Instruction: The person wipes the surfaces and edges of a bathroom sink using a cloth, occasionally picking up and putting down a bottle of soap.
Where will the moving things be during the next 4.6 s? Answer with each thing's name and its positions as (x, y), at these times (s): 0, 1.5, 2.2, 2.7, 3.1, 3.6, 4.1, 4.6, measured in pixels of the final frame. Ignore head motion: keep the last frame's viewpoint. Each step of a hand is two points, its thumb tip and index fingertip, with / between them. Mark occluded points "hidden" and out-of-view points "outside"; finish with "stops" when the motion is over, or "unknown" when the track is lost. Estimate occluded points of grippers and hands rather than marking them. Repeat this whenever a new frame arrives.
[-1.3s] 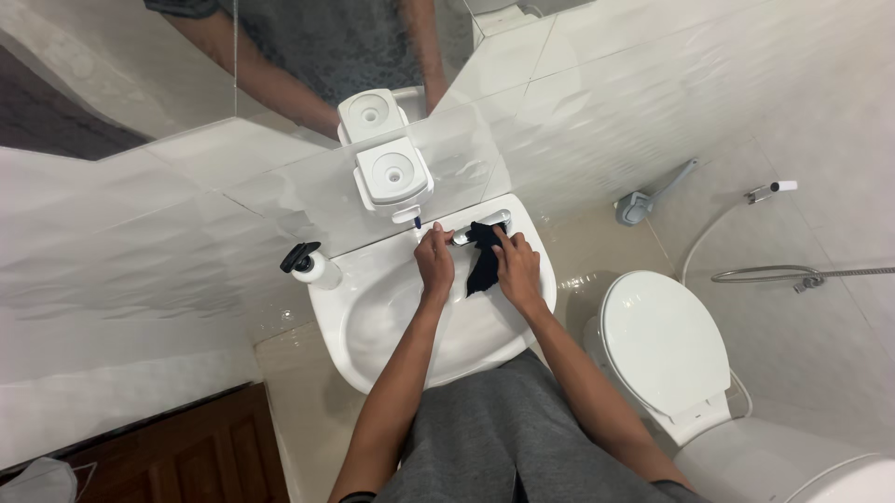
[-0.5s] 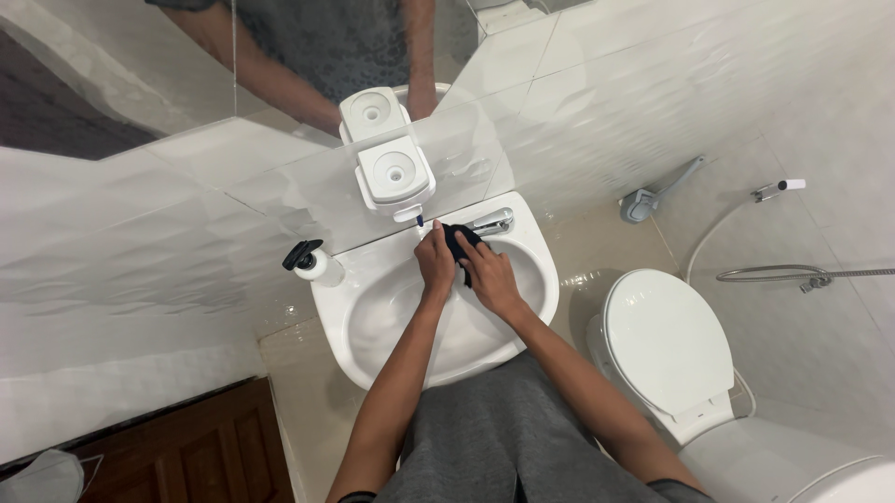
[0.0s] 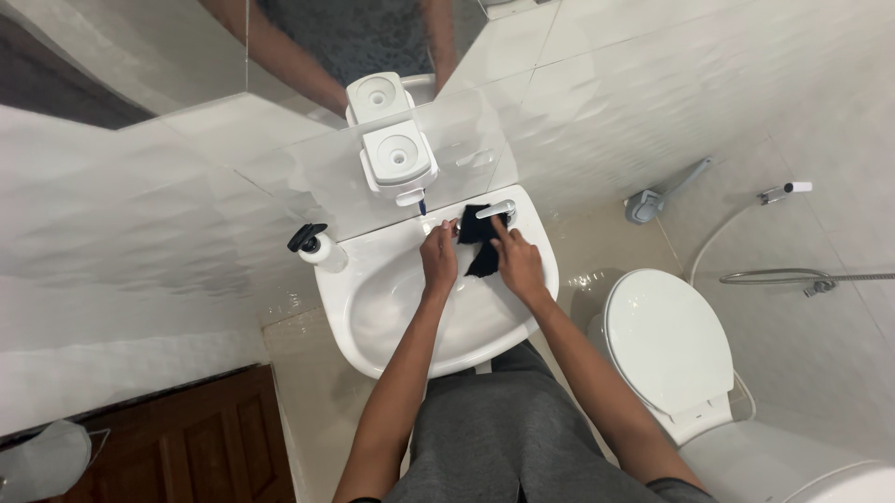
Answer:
black cleaning cloth: (481, 239) (519, 238) (510, 231) (521, 251) (529, 284) (520, 249) (532, 289) (496, 340)
left hand: (444, 222)/(457, 222) (510, 247)/(508, 241) (509, 247)/(506, 247) (504, 272)/(499, 275) (498, 291)/(494, 293) (509, 277)/(507, 277) (518, 295)/(514, 296) (458, 338)/(456, 337)
right hand: (494, 242)/(494, 215) (516, 237)/(539, 211) (517, 208)/(521, 216) (522, 246)/(543, 230) (530, 284)/(556, 277) (514, 263)/(539, 205) (525, 288)/(540, 280) (493, 338)/(510, 344)

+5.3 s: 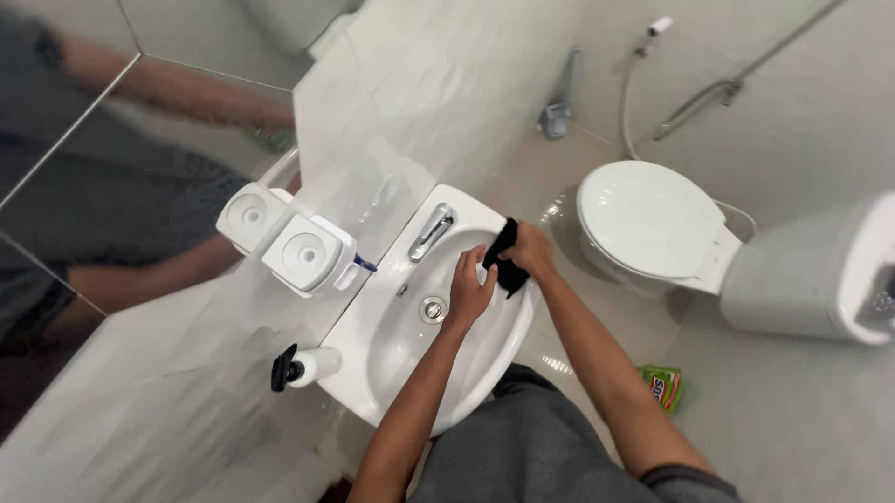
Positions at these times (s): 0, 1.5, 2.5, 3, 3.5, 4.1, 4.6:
black cleaning cloth: (506, 257) (507, 266) (439, 330) (439, 343) (438, 317) (453, 293) (465, 280)
left hand: (493, 268)/(484, 247) (465, 314)/(458, 306) (414, 354)/(401, 343) (409, 367)/(384, 349) (414, 359)/(389, 339) (401, 351)/(365, 364) (415, 344)/(367, 354)
right hand: (502, 258)/(518, 238) (503, 283)/(500, 252) (439, 373)/(413, 323) (437, 382)/(417, 339) (430, 348)/(412, 313) (454, 321)/(433, 283) (483, 288)/(446, 286)

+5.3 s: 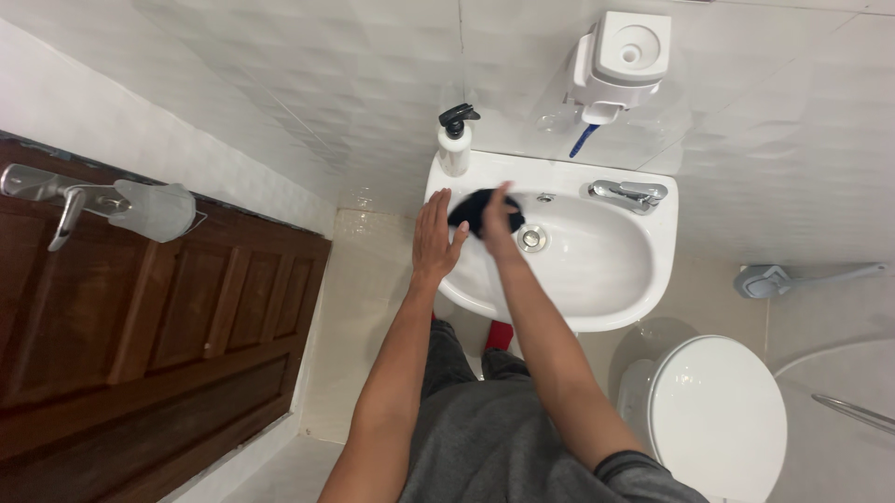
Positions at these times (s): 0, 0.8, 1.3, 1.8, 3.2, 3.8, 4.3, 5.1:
black cleaning cloth: (485, 214) (508, 267) (517, 274) (507, 272) (569, 270) (540, 225) (462, 274) (505, 259)
left hand: (466, 223)/(445, 191) (469, 234)/(452, 198) (472, 232)/(456, 199) (494, 250)/(486, 213) (516, 248)/(507, 226) (506, 235)/(506, 212) (481, 233)/(487, 214) (448, 240)/(441, 211)
right hand: (507, 187)/(510, 211) (487, 288)/(488, 261) (504, 298)/(494, 277) (492, 295)/(485, 273) (546, 292)/(550, 272) (567, 214)/(555, 209) (463, 244)/(462, 240) (497, 256)/(507, 244)

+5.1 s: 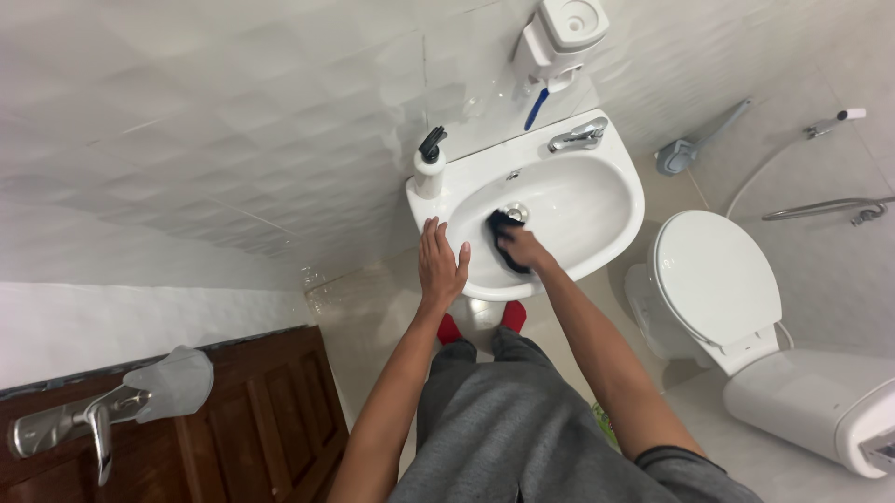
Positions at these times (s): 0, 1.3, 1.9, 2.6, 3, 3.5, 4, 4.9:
black cleaning cloth: (506, 239) (494, 229) (517, 223) (485, 246) (531, 219) (540, 210) (552, 252) (542, 234)
left hand: (465, 244)/(444, 223) (477, 236)/(457, 211) (474, 239)/(457, 213) (473, 236)/(453, 212) (524, 234)/(501, 213) (558, 224)/(545, 225) (549, 227)/(540, 240) (555, 204)/(553, 206)
right hand: (499, 240)/(500, 226) (479, 261)/(487, 244) (489, 252)/(497, 230) (488, 269)/(479, 257) (524, 254)/(520, 235) (551, 248)/(540, 235) (566, 257)/(553, 246) (556, 238)/(559, 210)

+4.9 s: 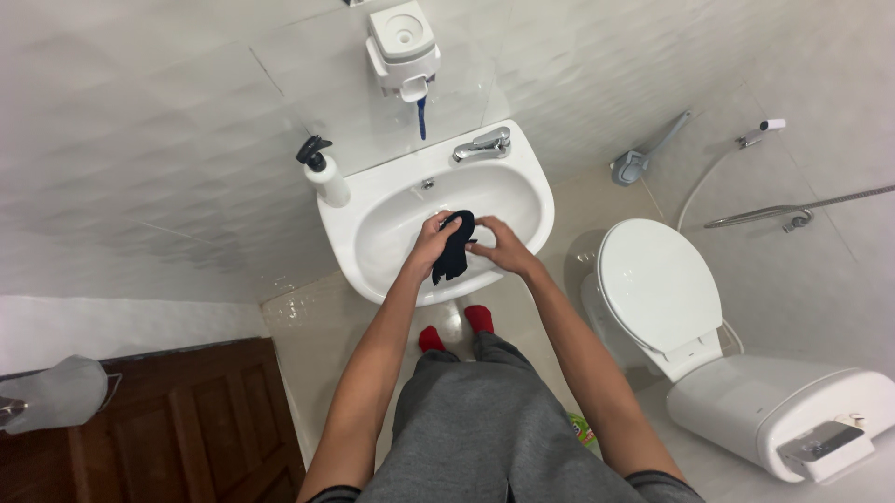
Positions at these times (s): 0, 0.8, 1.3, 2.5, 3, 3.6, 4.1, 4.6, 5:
black cleaning cloth: (453, 247) (455, 237) (476, 239) (472, 203) (436, 202) (487, 231) (449, 261) (499, 241) (471, 242)
left hand: (461, 219)/(463, 220) (481, 249)/(445, 227) (488, 224)/(452, 220) (449, 197)/(462, 183) (414, 202)/(429, 186) (507, 217)/(481, 214) (477, 259)/(444, 248) (519, 243)/(505, 222) (494, 248)/(476, 225)
right hand: (468, 251)/(472, 224) (513, 222)/(522, 196) (518, 202)/(535, 180) (521, 199)/(533, 177) (525, 197)/(536, 178) stops

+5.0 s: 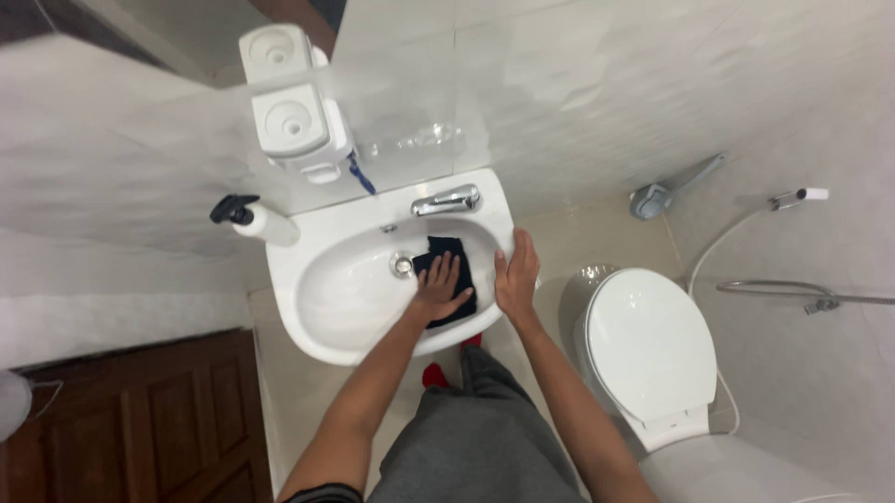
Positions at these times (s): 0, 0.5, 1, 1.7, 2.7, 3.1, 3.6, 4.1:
black cleaning cloth: (445, 279) (469, 305) (463, 282) (453, 296) (473, 242) (482, 279) (428, 328) (444, 301)
left hand: (468, 291)/(455, 259) (493, 308)/(482, 281) (491, 285)/(464, 255) (482, 309)/(461, 277) (455, 216)/(478, 220) (506, 278)/(494, 265) (433, 345)/(434, 317) (378, 297)/(338, 275)
right hand: (501, 252)/(519, 230) (502, 255)/(520, 231) (506, 258)/(523, 236) (512, 259)/(526, 238) (515, 260)/(527, 238) (511, 263)/(530, 242) (411, 321)/(420, 314) (437, 317)/(437, 300)

